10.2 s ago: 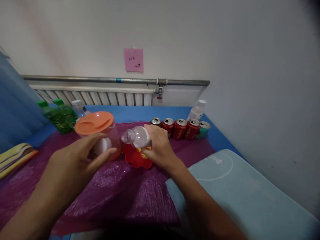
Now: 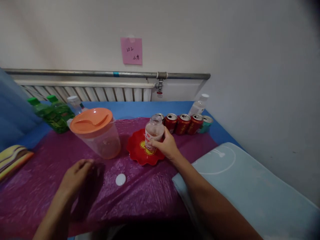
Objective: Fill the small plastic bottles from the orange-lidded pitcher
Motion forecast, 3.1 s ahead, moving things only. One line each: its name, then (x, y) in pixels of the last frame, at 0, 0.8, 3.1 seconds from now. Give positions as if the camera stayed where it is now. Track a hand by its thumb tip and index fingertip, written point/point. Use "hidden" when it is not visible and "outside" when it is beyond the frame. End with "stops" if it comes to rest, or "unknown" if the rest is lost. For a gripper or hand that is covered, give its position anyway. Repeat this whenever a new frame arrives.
small clear plastic bottle with pink-white label: (154, 133) (149, 137) hidden
white bottle cap: (121, 179) (119, 152) hidden
left hand: (101, 165)/(98, 164) (123, 156)/(118, 148) unknown
right hand: (148, 141)/(153, 125) (144, 147)/(148, 127) (187, 151)/(187, 140)

